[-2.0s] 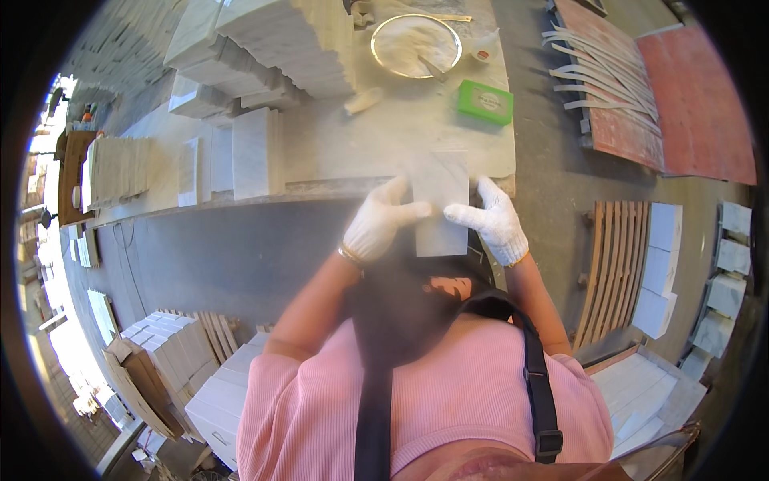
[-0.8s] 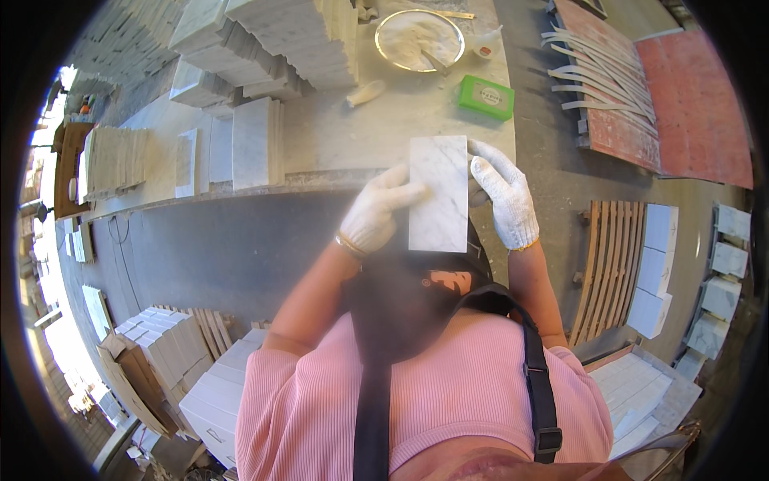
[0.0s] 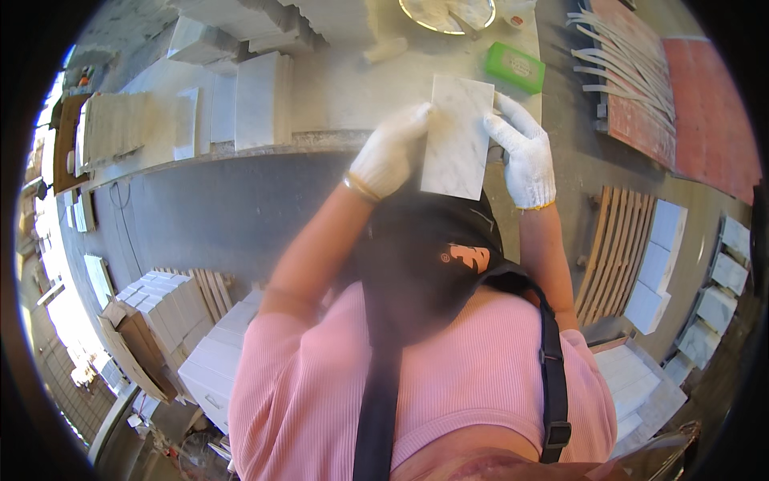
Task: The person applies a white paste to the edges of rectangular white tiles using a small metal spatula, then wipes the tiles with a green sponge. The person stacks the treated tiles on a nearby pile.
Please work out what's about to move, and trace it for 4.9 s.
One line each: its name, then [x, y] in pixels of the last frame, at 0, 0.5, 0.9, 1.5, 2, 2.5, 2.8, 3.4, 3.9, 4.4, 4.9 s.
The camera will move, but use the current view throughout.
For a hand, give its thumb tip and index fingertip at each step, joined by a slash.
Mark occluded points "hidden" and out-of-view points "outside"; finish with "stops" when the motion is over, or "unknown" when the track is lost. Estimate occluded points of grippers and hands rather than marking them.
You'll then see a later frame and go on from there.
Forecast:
white rectangular marble tile: [457, 137] [429, 87] [435, 76] [431, 64] stops
left hand: [430, 116]/[446, 110] [423, 82]/[423, 64] [432, 61]/[429, 54] [429, 50]/[425, 46] stops
right hand: [488, 122]/[483, 101] [477, 41]/[487, 28] [485, 28]/[484, 20] [484, 26]/[479, 20] [498, 30]/[490, 22] [499, 26]/[493, 17] [484, 26]/[478, 19] [502, 32]/[491, 24] [503, 32]/[496, 24] [494, 41]/[487, 34] [493, 34]/[492, 28]

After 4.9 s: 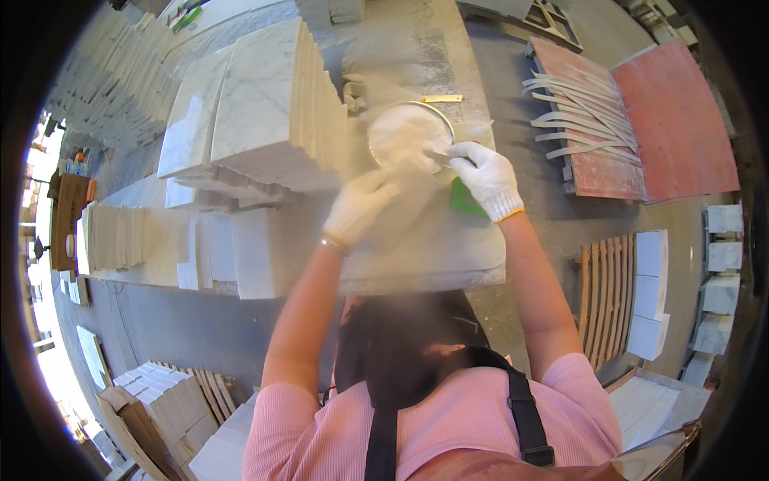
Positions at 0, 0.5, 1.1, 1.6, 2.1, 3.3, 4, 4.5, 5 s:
white rectangular marble tile: [402, 201] [399, 206] [421, 208] [419, 209] [419, 209] [419, 208] [412, 200] [409, 196] [404, 197]
small translucent glue bottle: [476, 133] [479, 134] [489, 159] [471, 173] [462, 176] [461, 175] [485, 128] [474, 130] [474, 130]
left hand: [398, 188]/[393, 176] [393, 188]/[393, 175] [416, 192]/[416, 178] [415, 195]/[415, 178] [412, 196]/[412, 183] [413, 195]/[412, 181] [399, 178]/[415, 176] [400, 186]/[395, 174] [397, 189]/[388, 177]
right hand: [455, 159]/[454, 151] [478, 142]/[492, 124] [481, 172]/[480, 143] [465, 185]/[465, 165] [459, 185]/[458, 169] [460, 183]/[459, 169] [482, 134]/[484, 123] [493, 139]/[498, 131] [455, 155]/[454, 149]

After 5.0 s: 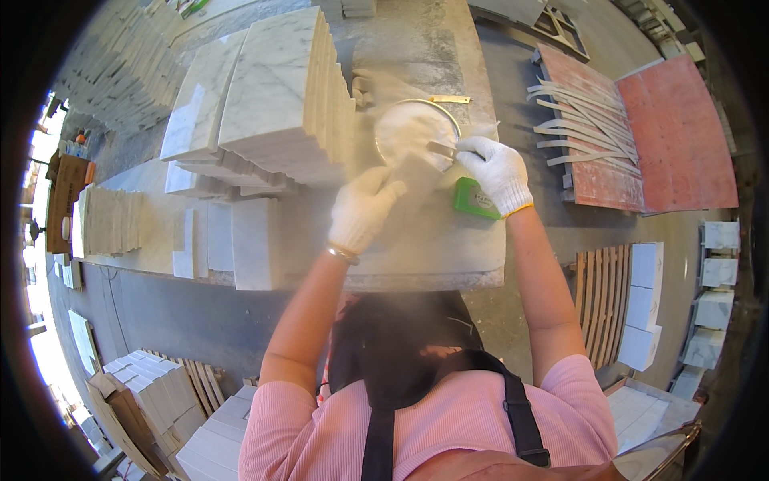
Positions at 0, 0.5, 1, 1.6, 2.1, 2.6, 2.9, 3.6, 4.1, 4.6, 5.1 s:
small translucent glue bottle: [483, 131] [483, 131] [483, 131] [483, 131] [483, 131] [483, 131] [483, 131] [490, 138] [464, 162] stops
left hand: [401, 186]/[392, 174] [407, 184]/[397, 167] [408, 184]/[398, 166] [408, 183]/[397, 167] [408, 183]/[398, 167] [406, 181]/[405, 165] [406, 182]/[406, 166] [411, 185]/[407, 168] [415, 186]/[410, 172] [413, 186]/[409, 175] [414, 186]/[409, 180]
right hand: [460, 155]/[459, 150] [458, 147]/[456, 145] [464, 150]/[459, 139] [465, 151]/[459, 139] [467, 151]/[461, 141] [467, 151]/[462, 146] [484, 148]/[486, 152] [489, 150]/[489, 131] [467, 172]/[465, 154] stops

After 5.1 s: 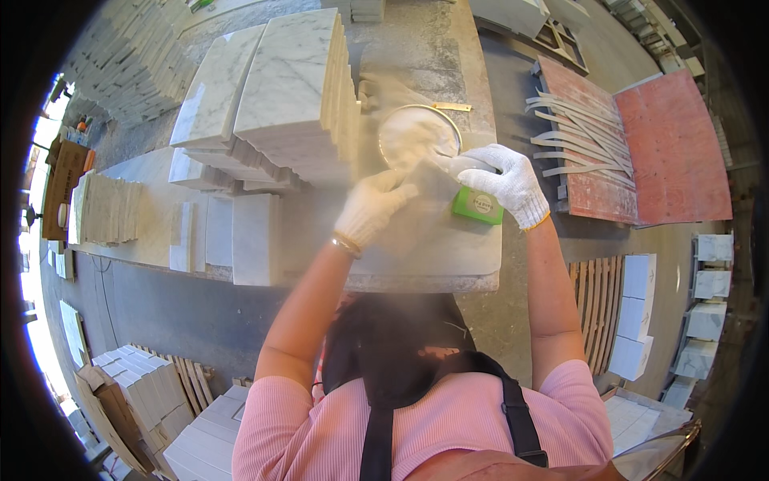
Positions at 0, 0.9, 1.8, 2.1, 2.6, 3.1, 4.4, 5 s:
white rectangular marble tile: [418, 204] [418, 204] [414, 204] [411, 205] [411, 206] [410, 205] [423, 216] [463, 252]
small flat metal spatula: [442, 153] [442, 153] [442, 153] [442, 153] [450, 155] [434, 144] [507, 186] [537, 288]
small translucent glue bottle: [465, 166] [466, 168] [485, 139] [481, 144] stops
left hand: [414, 189]/[409, 183] [413, 188]/[411, 183] [407, 185]/[409, 183] [405, 184]/[408, 182] [406, 186]/[408, 182] [408, 186]/[405, 182] [413, 187]/[420, 184] [471, 243]/[471, 235]
right hand: [465, 177]/[463, 160] [464, 176]/[463, 161] [481, 147]/[486, 137] [486, 151]/[491, 141] [459, 160]/[460, 154] [447, 149]/[447, 144] [498, 179]/[499, 163] [502, 271]/[507, 261]

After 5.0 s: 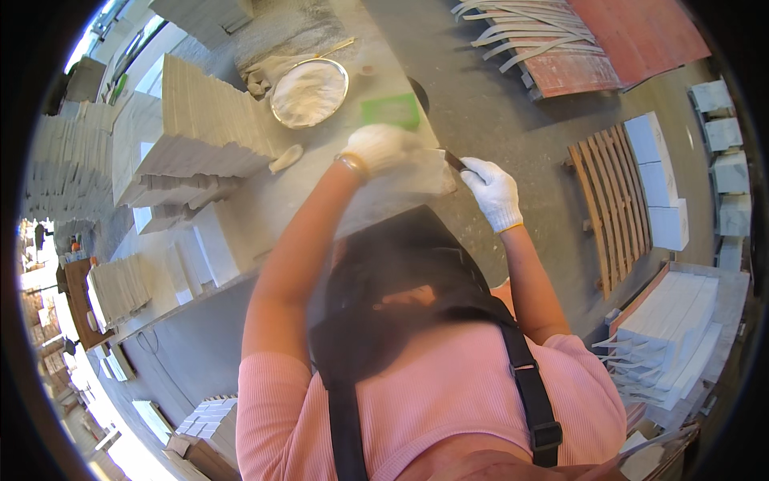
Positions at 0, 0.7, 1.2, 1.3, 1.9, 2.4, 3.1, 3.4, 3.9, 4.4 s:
white rectangular marble tile: [411, 170] [415, 174] [418, 177] [418, 178] [414, 180] [389, 176] [380, 170] [395, 182] [414, 181] [412, 181]
small flat metal spatula: [457, 162] [459, 161] [436, 166] [436, 169] [430, 166] [415, 160] [396, 152] [409, 159] [434, 171] [429, 169]
left hand: [412, 158]/[414, 150] [406, 198]/[422, 161] [412, 199]/[411, 151] [416, 201]/[411, 150] [413, 202]/[406, 152] [388, 189]/[385, 139] [376, 183]/[380, 138] [392, 194]/[393, 147] [414, 206]/[409, 148] [401, 199]/[408, 149]
right hand: [467, 172]/[468, 160] [475, 172]/[471, 166] [456, 165]/[446, 156] [456, 166]/[446, 157] [452, 174]/[439, 160] [426, 160]/[412, 148] [417, 156]/[401, 147] [435, 164]/[415, 159] [459, 175]/[443, 166] [452, 178]/[439, 163]

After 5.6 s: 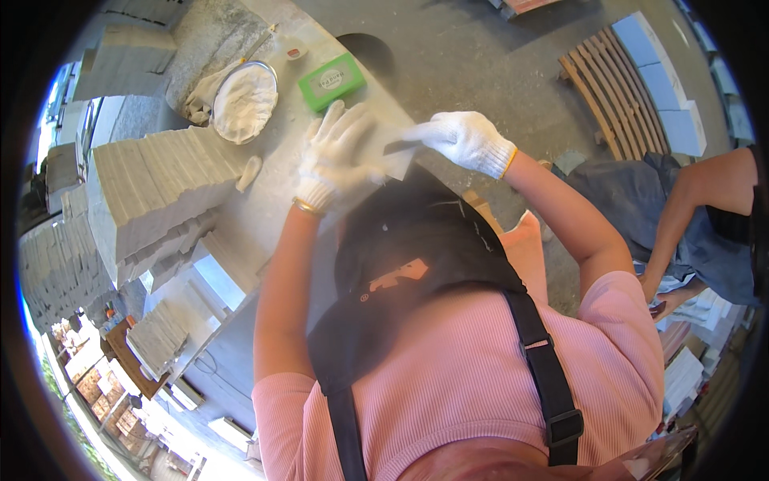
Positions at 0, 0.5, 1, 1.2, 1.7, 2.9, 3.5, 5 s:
white rectangular marble tile: [382, 152] [385, 150] [385, 148] [385, 148] [384, 148] [350, 142] [351, 133] [350, 132]
small flat metal spatula: [402, 146] [400, 127] [399, 162] [406, 127] [401, 129] [397, 145] [339, 138] [358, 124]
left hand: [377, 172]/[369, 117] [380, 172]/[369, 118] [379, 170]/[369, 115] [378, 170]/[368, 116] [378, 170]/[368, 115] [326, 144]/[326, 137] [320, 144]/[325, 131] [326, 140]/[329, 128]
right hand: [428, 139]/[407, 137] [425, 133]/[404, 124] [427, 157]/[407, 152] [433, 133]/[416, 122] [425, 137]/[407, 129] [419, 154]/[408, 140] [365, 124]/[345, 124] [387, 129]/[370, 113]

